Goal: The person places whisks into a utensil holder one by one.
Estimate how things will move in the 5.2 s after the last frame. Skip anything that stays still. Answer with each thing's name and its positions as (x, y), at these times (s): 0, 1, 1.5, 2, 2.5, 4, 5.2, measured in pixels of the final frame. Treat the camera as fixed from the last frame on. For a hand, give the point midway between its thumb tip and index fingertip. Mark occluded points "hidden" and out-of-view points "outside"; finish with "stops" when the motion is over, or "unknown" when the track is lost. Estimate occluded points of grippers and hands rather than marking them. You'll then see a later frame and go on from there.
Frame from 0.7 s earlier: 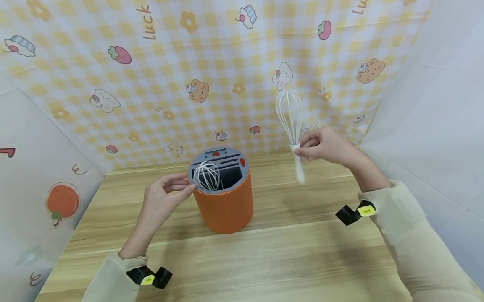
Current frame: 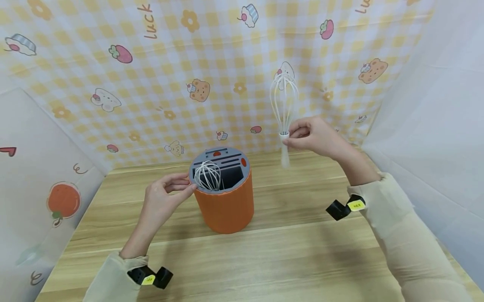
large white whisk: (284, 124) (246, 122) (231, 128) (228, 143) (226, 155) (222, 170) (230, 167)
right hand: (283, 140) (248, 140) (232, 145) (231, 157) (228, 168) (225, 169) (236, 170)

